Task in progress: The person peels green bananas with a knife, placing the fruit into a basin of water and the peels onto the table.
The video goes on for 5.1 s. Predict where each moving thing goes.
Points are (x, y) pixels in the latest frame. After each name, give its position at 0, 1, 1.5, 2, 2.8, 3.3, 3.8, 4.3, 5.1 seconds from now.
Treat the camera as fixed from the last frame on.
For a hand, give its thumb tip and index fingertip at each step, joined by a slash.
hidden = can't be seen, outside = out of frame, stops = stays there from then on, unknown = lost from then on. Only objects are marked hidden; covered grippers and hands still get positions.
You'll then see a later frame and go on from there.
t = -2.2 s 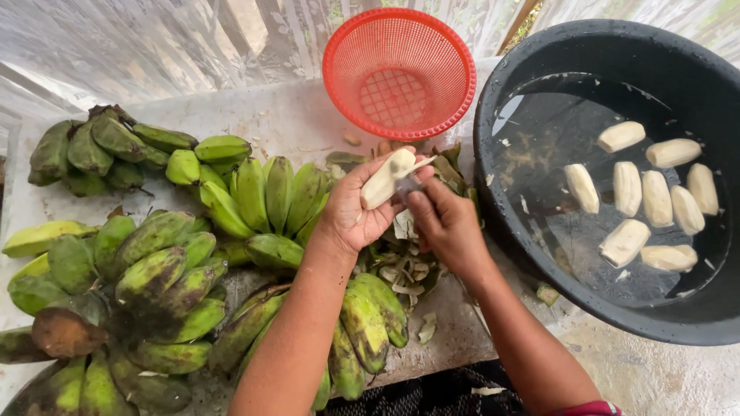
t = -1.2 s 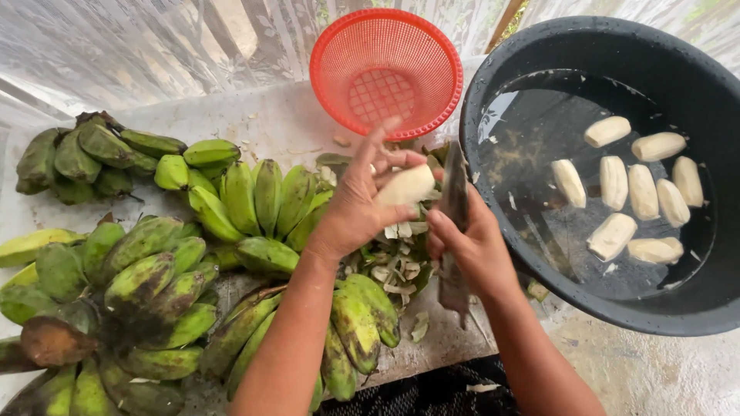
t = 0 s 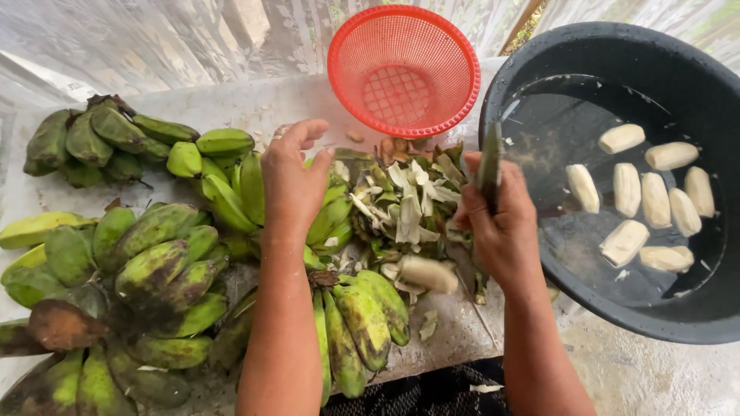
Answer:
kitchen knife: (490, 173) (544, 220) (337, 183) (283, 226) (451, 184) (452, 207) (426, 215) (450, 214) (443, 234)
single green banana: (310, 258) (310, 258) (310, 258) (259, 257) (384, 186) (409, 174) (421, 184) (415, 171) (358, 146)
left hand: (331, 151)/(323, 125) (280, 142)/(273, 120) (321, 190)/(303, 167) (212, 116)/(221, 113) (397, 210)/(406, 168) (427, 208)/(421, 159) (428, 209)/(425, 177) (405, 189)/(417, 168) (330, 123)/(356, 116)
right hand: (462, 192)/(463, 175) (502, 229)/(507, 187) (317, 223)/(319, 199) (287, 266)/(281, 223) (425, 198)/(425, 165) (447, 225)/(443, 185) (427, 237)/(432, 174) (448, 191)/(444, 181) (439, 215)/(452, 172)

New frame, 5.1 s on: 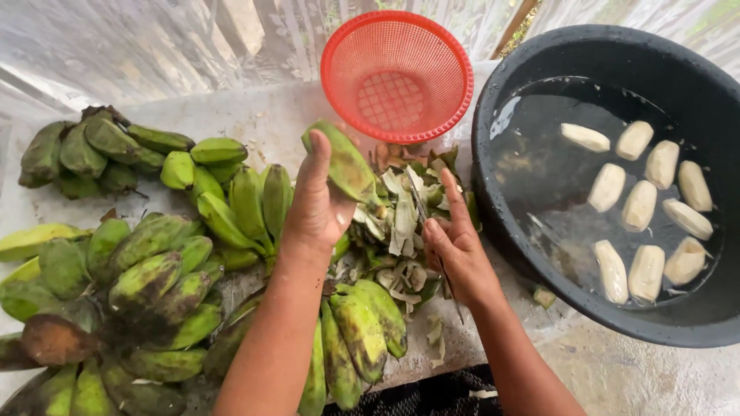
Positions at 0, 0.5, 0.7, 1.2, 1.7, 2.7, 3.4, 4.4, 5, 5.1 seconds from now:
kitchen knife: (435, 243) (399, 196) (399, 193) (437, 207) (410, 211) (423, 223) (414, 200) (394, 212) (397, 207) (410, 219)
single green banana: (341, 162) (375, 157) (377, 157) (394, 166) (388, 175) (387, 174) (379, 171) (370, 164) (376, 167) (377, 169)
left hand: (315, 137)/(343, 127) (359, 154)/(371, 146) (367, 162)/(373, 148) (390, 186)/(393, 139) (375, 167)/(391, 155) (395, 190)/(377, 145) (396, 177)/(397, 155) (355, 147)/(372, 143) (367, 153)/(374, 143) (373, 157)/(375, 145)
right hand: (429, 224)/(442, 180) (392, 218)/(419, 157) (394, 214)/(416, 151) (434, 205)/(432, 159) (400, 229)/(415, 170) (430, 211)/(425, 165) (414, 208)/(423, 170) (392, 231)/(412, 167) (400, 226)/(403, 185) (404, 221)/(406, 187)

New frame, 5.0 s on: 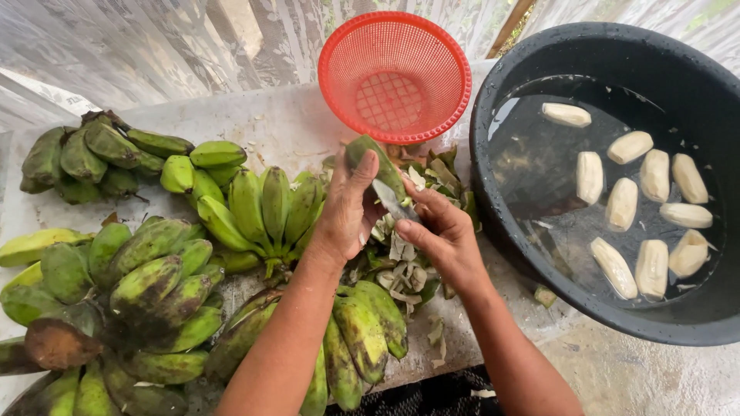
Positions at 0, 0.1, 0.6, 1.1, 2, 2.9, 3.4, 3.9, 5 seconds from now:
kitchen knife: (398, 208) (411, 219) (416, 237) (405, 226) (389, 197) (430, 224) (427, 206) (421, 224) (408, 224)
single green banana: (376, 168) (377, 170) (379, 173) (372, 168) (362, 158) (381, 166) (399, 176) (365, 171) (364, 162)
left hand: (367, 154)/(374, 144) (372, 158)/(375, 146) (362, 151)/(374, 147) (365, 157)/(369, 146) (338, 151)/(357, 125) (396, 177)/(383, 134) (425, 193)/(400, 151) (333, 143)/(367, 149) (366, 167)/(360, 137)
right hand: (400, 226)/(403, 186) (405, 221)/(406, 188) (408, 225)/(405, 187) (403, 210)/(401, 176) (398, 219)/(409, 155) (423, 198)/(400, 149) (435, 173)/(418, 169) (424, 205)/(413, 176) (411, 189)/(385, 161)

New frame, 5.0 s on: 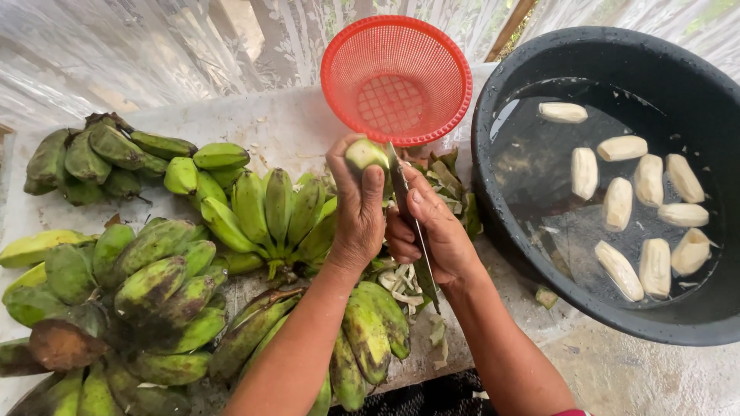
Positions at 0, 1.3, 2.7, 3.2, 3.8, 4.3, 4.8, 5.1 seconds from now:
kitchen knife: (412, 225) (418, 204) (423, 217) (388, 198) (392, 209) (417, 224) (424, 249) (453, 258)
single green banana: (368, 164) (356, 171) (373, 170) (360, 163) (363, 166) (367, 171) (356, 173) (349, 172)
left hand: (370, 169)/(364, 140) (309, 141)/(355, 141) (350, 155)/(366, 136) (313, 142)/(354, 130) (354, 165)/(360, 142) (332, 150)/(366, 136) (311, 152)/(352, 150) (297, 149)/(346, 144)
right hand: (414, 191)/(389, 164) (416, 210)/(419, 168) (444, 178)/(405, 164) (396, 220)/(413, 160) (391, 197)/(382, 170) (427, 191)/(408, 180) (434, 244)/(423, 225) (451, 240)/(437, 215)

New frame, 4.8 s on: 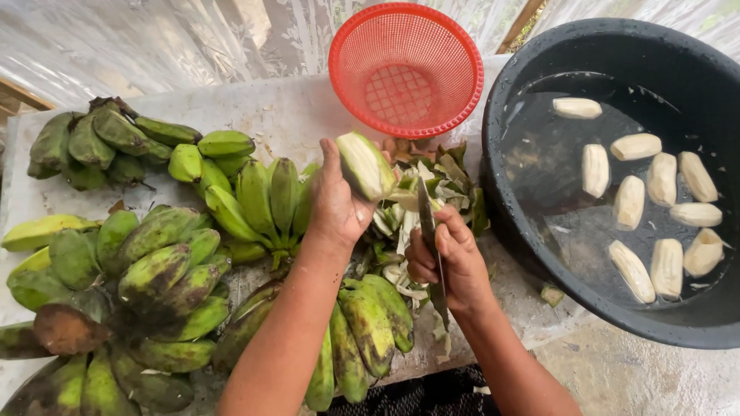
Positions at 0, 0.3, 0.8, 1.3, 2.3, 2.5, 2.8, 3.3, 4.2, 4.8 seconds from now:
kitchen knife: (432, 245) (461, 254) (396, 221) (405, 217) (464, 264) (414, 224) (399, 216) (453, 228) (393, 224) (409, 217)
single green banana: (364, 165) (357, 164) (380, 170) (388, 182) (361, 180) (369, 184) (385, 185) (376, 181) (380, 180) (393, 182)
left hand: (319, 143)/(360, 142) (304, 140)/(355, 135) (345, 142)/(388, 146) (365, 147)/(394, 157) (343, 139)/(373, 147) (350, 142)/(380, 147) (373, 150)/(395, 160) (353, 141)/(389, 146) (359, 146)/(370, 152) (360, 149)/(385, 147)
right hand: (443, 240)/(431, 220) (460, 236)/(446, 211) (397, 244)/(409, 184) (408, 234)/(408, 200) (443, 213)/(435, 199) (417, 238)/(436, 181) (398, 234)/(415, 168) (459, 194)/(418, 179) (395, 245)/(400, 200) (412, 238)/(416, 186)

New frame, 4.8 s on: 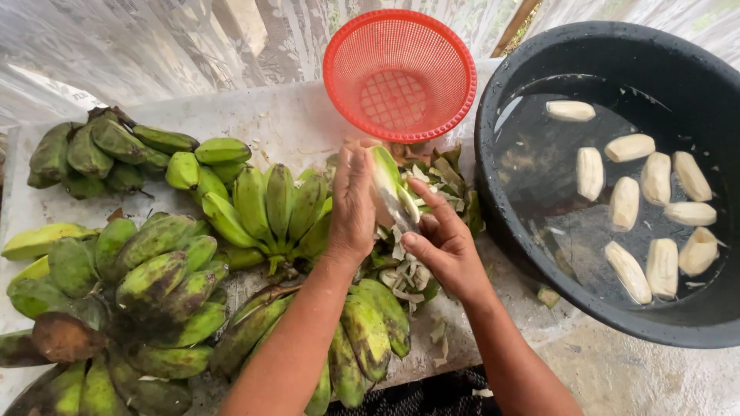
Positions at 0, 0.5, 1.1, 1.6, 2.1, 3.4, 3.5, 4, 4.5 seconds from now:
kitchen knife: (402, 220) (409, 226) (444, 227) (397, 199) (432, 223) (385, 218) (392, 210) (415, 238) (420, 235)
single green banana: (386, 185) (387, 189) (382, 198) (394, 184) (400, 191) (378, 190) (381, 194) (386, 192) (388, 195)
left hand: (353, 153)/(377, 151) (361, 162)/(376, 154) (347, 161)/(380, 161) (374, 164)/(387, 166) (404, 178)/(395, 172) (347, 150)/(381, 166) (349, 151)/(384, 169) (350, 154)/(377, 161) (380, 170)/(379, 163)
right hand: (405, 240)/(409, 189) (411, 218)/(405, 190) (439, 196)/(431, 168) (401, 221)/(407, 175) (436, 195)/(421, 185) (393, 235)/(394, 185) (398, 230)/(396, 187) (405, 226)/(401, 173) (419, 207)/(402, 189)

